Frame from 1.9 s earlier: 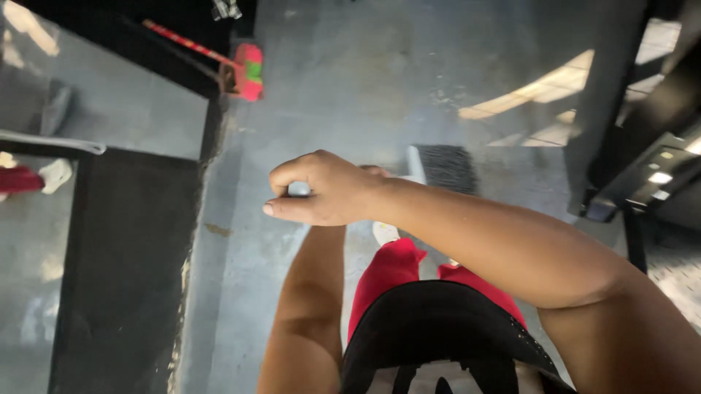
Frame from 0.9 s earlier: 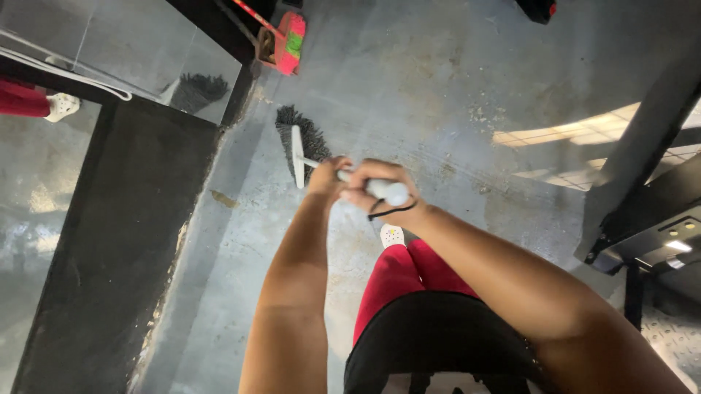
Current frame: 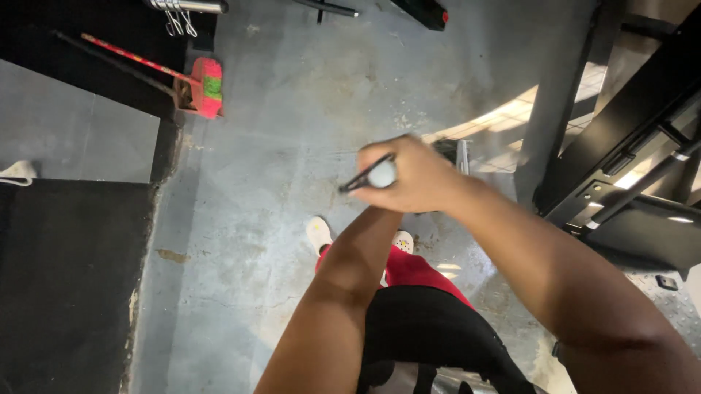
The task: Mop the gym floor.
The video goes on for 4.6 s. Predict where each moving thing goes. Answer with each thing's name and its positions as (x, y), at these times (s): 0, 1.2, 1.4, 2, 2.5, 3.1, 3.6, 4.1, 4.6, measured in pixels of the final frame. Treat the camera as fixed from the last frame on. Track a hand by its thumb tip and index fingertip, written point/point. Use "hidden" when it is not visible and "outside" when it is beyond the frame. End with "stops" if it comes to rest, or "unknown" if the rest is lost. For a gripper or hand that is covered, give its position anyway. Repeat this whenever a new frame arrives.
gray string mop with white handle: (438, 159) (158, 153) (188, 149) (348, 93) (352, 35) (184, 31) (216, 53) outside outside
left hand: (427, 165)/(434, 153) (212, 176)/(220, 171) (237, 173)/(245, 164) (405, 116)/(409, 107) (409, 76)/(411, 78) (237, 58)/(250, 61) (270, 91)/(278, 84) (425, 26)/(428, 29) outside
right hand: (357, 197)/(367, 182) (203, 172)/(210, 183) (249, 149)/(250, 164) (415, 2)/(422, 43) outside outside (274, 20)/(279, 30) outside outside

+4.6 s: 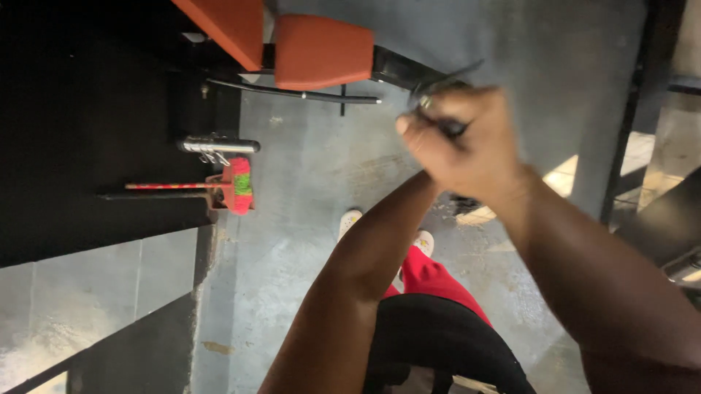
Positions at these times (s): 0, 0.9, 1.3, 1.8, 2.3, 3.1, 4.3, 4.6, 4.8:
gray string mop with white handle: (460, 181) (246, 122) (363, 178) (552, 339) (615, 345) (655, 80) outside outside outside
left hand: (503, 143)/(502, 135) (300, 150)/(307, 144) (408, 201)/(406, 202) (577, 371)/(567, 367) (666, 326)/(680, 308) (596, 137)/(592, 140) outside outside (673, 131)/(680, 135)
right hand: (403, 122)/(432, 139) (310, 152)/(324, 169) (475, 215)/(456, 223) outside outside outside outside outside outside

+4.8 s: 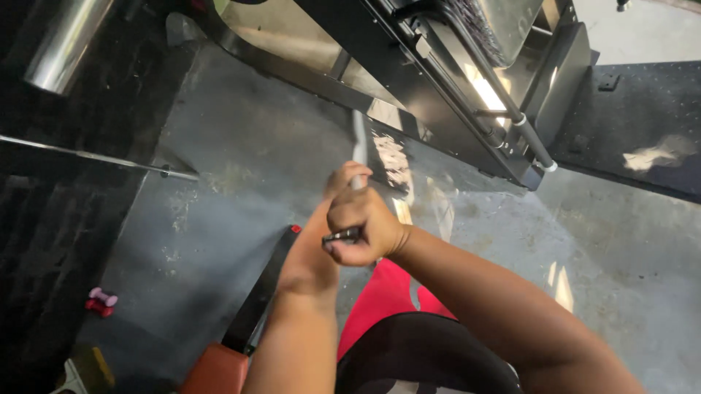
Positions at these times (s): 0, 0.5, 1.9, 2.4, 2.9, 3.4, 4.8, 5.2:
gray string mop with white handle: (360, 164) (386, 157) (191, 256) (111, 347) (152, 292) (255, 209) outside outside
left hand: (361, 181)/(366, 176) (413, 181)/(416, 170) (239, 242)/(242, 240) (185, 293)/(188, 291) (226, 248)/(230, 247) (325, 174)/(328, 172) (127, 345)/(129, 340) (117, 336)/(117, 332)
right hand: (333, 247)/(351, 236) (457, 210)/(457, 227) (102, 358)/(120, 341) (37, 329)/(84, 326) (113, 288)/(159, 290) (212, 199)/(253, 225) outside outside/(2, 339)

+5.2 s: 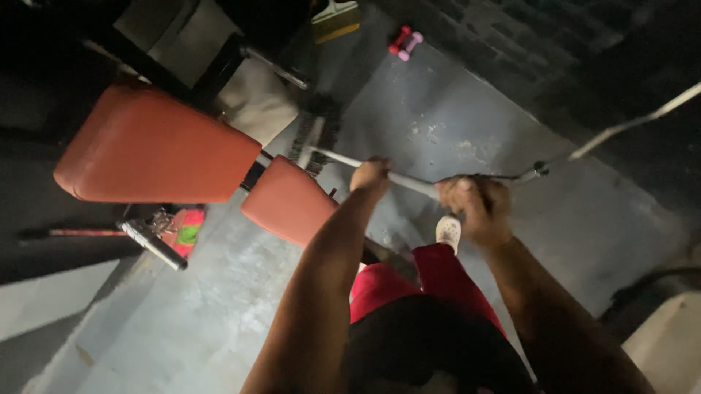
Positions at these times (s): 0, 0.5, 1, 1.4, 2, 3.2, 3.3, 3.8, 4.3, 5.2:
gray string mop with white handle: (348, 161) (482, 146) (499, 130) (507, 89) outside outside outside outside (697, 7) (692, 314)
left hand: (387, 169)/(390, 164) (510, 158)/(522, 150) (541, 136)/(548, 123) (560, 87)/(559, 77) (368, 18)/(362, 13) (647, 176)/(657, 183) (671, 179)/(684, 187) (625, 56)/(613, 60) (623, 68)/(618, 76) (676, 374)/(669, 369)
right hand: (466, 181)/(459, 205) (658, 125)/(643, 138) (682, 101)/(688, 107) outside outside outside outside outside outside outside

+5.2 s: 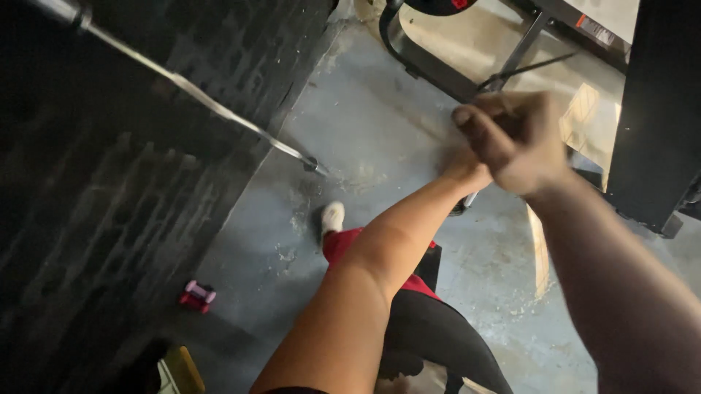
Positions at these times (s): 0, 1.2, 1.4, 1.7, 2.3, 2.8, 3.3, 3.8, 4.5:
gray string mop with white handle: (466, 197) (396, 70) (463, 99) (520, 148) (432, 2) outside (487, 59) (464, 73) (438, 16)
left hand: (508, 157)/(502, 151) (438, 103)/(439, 109) (487, 133)/(484, 137) (548, 128)/(554, 118) (462, 36)/(460, 29) (412, 31)/(411, 39) (515, 104)/(514, 107) (487, 82)/(483, 84) (428, 57)/(428, 63)
right hand: (466, 113)/(466, 128) outside/(528, 45) (574, 23)/(555, 71) (512, 31)/(514, 60) outside outside (551, 10)/(546, 46) outside outside

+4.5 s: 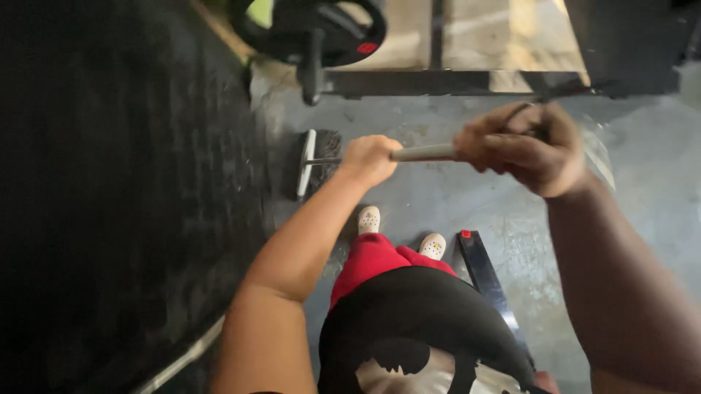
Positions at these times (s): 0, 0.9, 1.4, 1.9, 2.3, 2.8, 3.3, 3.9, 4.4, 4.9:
gray string mop with white handle: (394, 155) (563, 171) (615, 202) (649, 187) outside outside outside outside outside outside
left hand: (393, 156)/(395, 158) (531, 203)/(539, 199) (577, 215)/(579, 212) (618, 201)/(620, 192) (700, 188)/outside outside outside outside outside outside
right hand: (495, 147)/(518, 166) (624, 275)/(629, 273) outside outside outside outside outside outside outside outside

